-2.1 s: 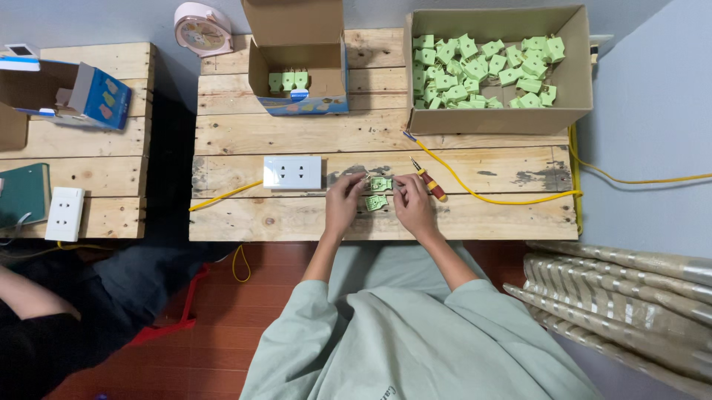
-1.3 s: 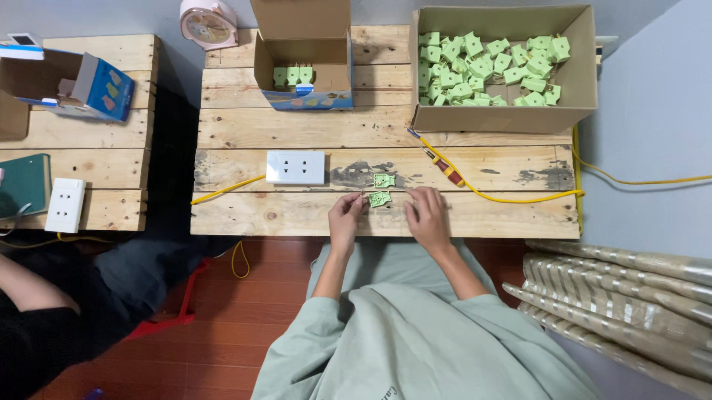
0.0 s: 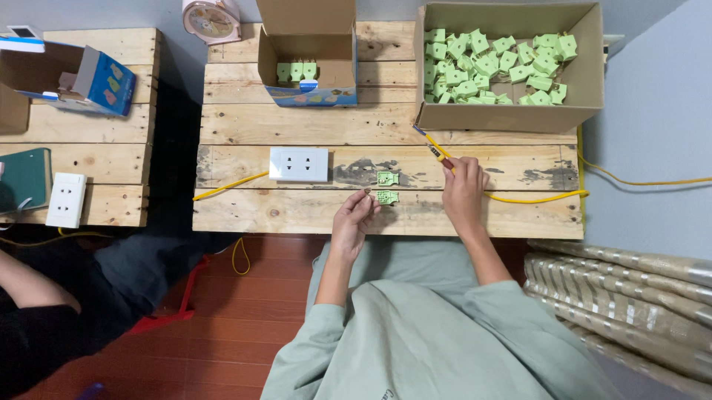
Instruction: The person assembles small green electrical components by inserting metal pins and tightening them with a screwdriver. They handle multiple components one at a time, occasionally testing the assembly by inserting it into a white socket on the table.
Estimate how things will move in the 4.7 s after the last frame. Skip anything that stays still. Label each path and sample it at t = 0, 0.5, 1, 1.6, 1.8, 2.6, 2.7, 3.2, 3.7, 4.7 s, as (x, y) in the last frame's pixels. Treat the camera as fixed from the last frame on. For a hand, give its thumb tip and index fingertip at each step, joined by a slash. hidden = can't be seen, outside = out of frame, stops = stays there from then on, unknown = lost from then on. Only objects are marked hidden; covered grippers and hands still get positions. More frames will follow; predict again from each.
red and yellow screwdriver: (444, 160) (399, 207) (402, 209) (415, 194) (424, 173) (430, 173) (429, 173) (425, 176) (421, 175) (420, 189)
small brass plug pin: (368, 192) (374, 190) (376, 192) (385, 185) (393, 168) (398, 165) (398, 164) (396, 166) (394, 167) (392, 175)
left hand: (368, 199)/(367, 191) (372, 197)/(370, 186) (374, 199)/(372, 187) (383, 190)/(380, 180) (390, 170)/(388, 158) (398, 168)/(396, 155) (397, 168)/(395, 154) (395, 170)/(393, 156) (392, 170)/(390, 157) (391, 179)/(390, 168)
right hand: (446, 169)/(450, 160) (406, 216)/(401, 206) (410, 216)/(404, 207) (415, 202)/(413, 190) (427, 181)/(423, 167) (427, 179)/(437, 162) (433, 175)/(431, 165) (424, 180)/(429, 170) (421, 180)/(425, 171) (429, 187)/(422, 205)

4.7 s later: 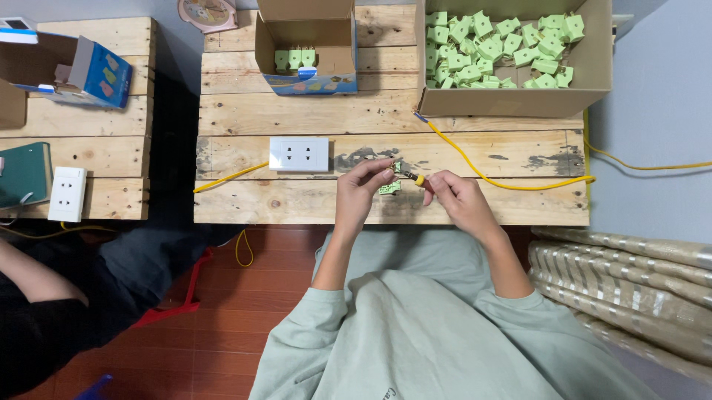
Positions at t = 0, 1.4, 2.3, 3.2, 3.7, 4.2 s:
red and yellow screwdriver: (423, 182) (427, 196) (455, 204) (423, 189) (424, 188) (428, 184)
small brass plug pin: hidden hidden (372, 174) (396, 170) stops
left hand: (393, 171)/(392, 159) (394, 176)/(394, 165) (370, 179)/(372, 173) (391, 177)/(393, 166) stops
right hand: (432, 178)/(424, 197) (425, 181)/(416, 202) (453, 196)/(445, 197) (428, 196)/(423, 189) (425, 193)/(420, 186) (423, 192)/(427, 176)

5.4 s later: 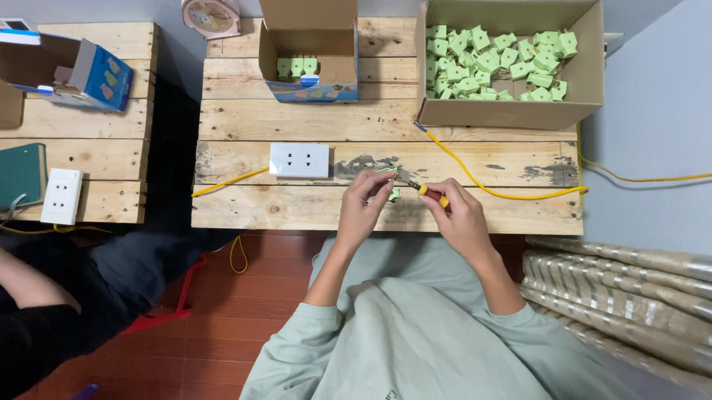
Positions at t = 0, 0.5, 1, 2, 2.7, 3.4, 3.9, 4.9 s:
red and yellow screwdriver: (426, 192) (423, 194) (435, 182) (435, 177) (436, 177) (414, 197) (414, 197) (416, 207)
small brass plug pin: (394, 178) (393, 180) (379, 184) (379, 185) (380, 186) (379, 181) (379, 181) (384, 185)
left hand: (390, 185)/(393, 172) (390, 187)/(392, 173) (378, 190)/(378, 176) (378, 192)/(374, 182) (376, 192)/(374, 185) (377, 187)/(370, 176) (376, 186)/(370, 177) (381, 192)/(378, 184)
right hand: (421, 199)/(427, 189) (418, 201)/(426, 193) (430, 188)/(438, 181) (453, 155)/(456, 153) (434, 183)/(438, 177) (419, 205)/(416, 193) (418, 204)/(414, 194) (432, 197)/(416, 198)

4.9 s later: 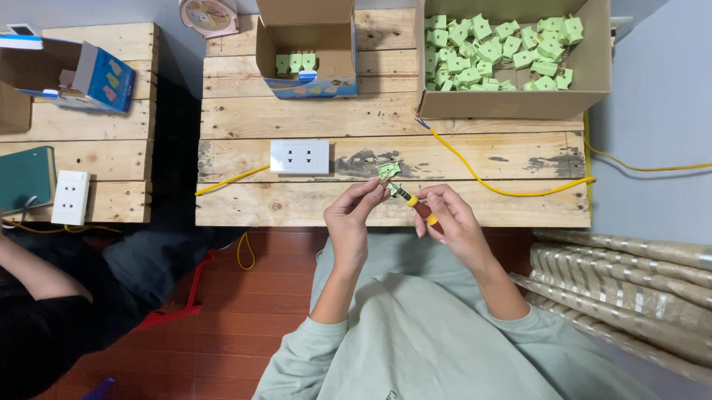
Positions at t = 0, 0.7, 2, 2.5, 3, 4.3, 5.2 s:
red and yellow screwdriver: (416, 204) (416, 208) (430, 188) stops
yellow cable with stripped wire ends: (502, 192) (502, 192) (510, 200) (511, 205) (506, 205) (501, 207) (499, 216)
left hand: (380, 190)/(377, 182) (374, 188)/(371, 178) (383, 178)/(381, 175) (387, 184)/(386, 181) (387, 181)/(386, 178) (383, 178)/(384, 179) (372, 204)/(363, 196)
right hand: (432, 194)/(416, 195) (432, 196)/(404, 216) (439, 179)/(434, 173) (430, 191)/(422, 188) (429, 191)/(413, 188) (418, 196)/(412, 192) (417, 192)/(416, 188)

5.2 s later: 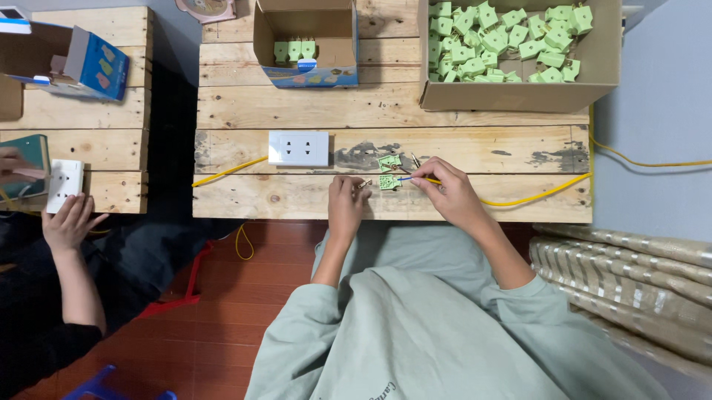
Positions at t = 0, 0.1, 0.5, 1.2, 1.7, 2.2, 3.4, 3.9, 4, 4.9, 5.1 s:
small brass plug pin: (366, 183) (366, 183) (367, 189) (364, 195) (381, 182) (388, 184) (376, 188) stops
small brass plug pin: (393, 170) (393, 171) (392, 170) (391, 169) (387, 173) (385, 175) (379, 178) stops
left hand: (370, 192)/(361, 184) (368, 189)/(361, 186) (367, 189)/(360, 191) (356, 200)/(357, 200) (374, 187)/(372, 175) (386, 185)/(376, 176) (370, 194)/(367, 185) (377, 189)/(375, 186) (377, 190)/(376, 187) (378, 196)/(374, 187) (386, 192)/(378, 173)
right hand: (415, 180)/(415, 176) (413, 180)/(414, 176) (411, 181)/(410, 177) (411, 181)/(411, 177) (409, 182)/(408, 179) (408, 181)/(407, 180) (398, 184)/(398, 181) stops

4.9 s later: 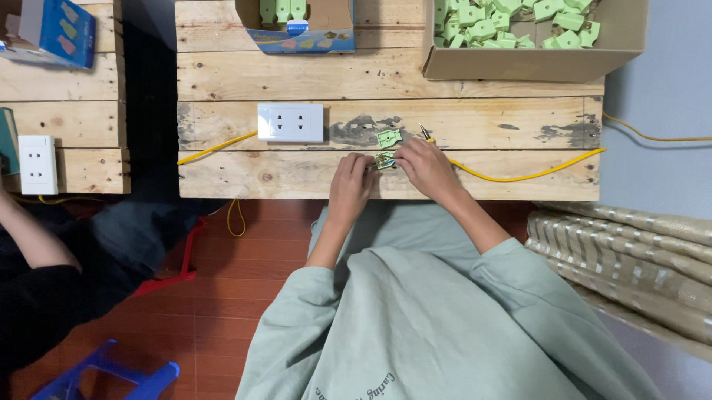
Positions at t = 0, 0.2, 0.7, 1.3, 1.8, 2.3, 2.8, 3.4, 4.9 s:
green plug cover half: (388, 138) (388, 138) (388, 138) (388, 138) (388, 138) (388, 138) (388, 138) (391, 137) (367, 155)
left hand: (376, 173)/(372, 163) (385, 169)/(377, 148) (374, 159)/(371, 151) (372, 161)/(369, 159) (370, 159)/(374, 158) (374, 160)/(379, 157) (370, 165)/(376, 162) (373, 146)/(378, 137) (373, 163)/(367, 138)

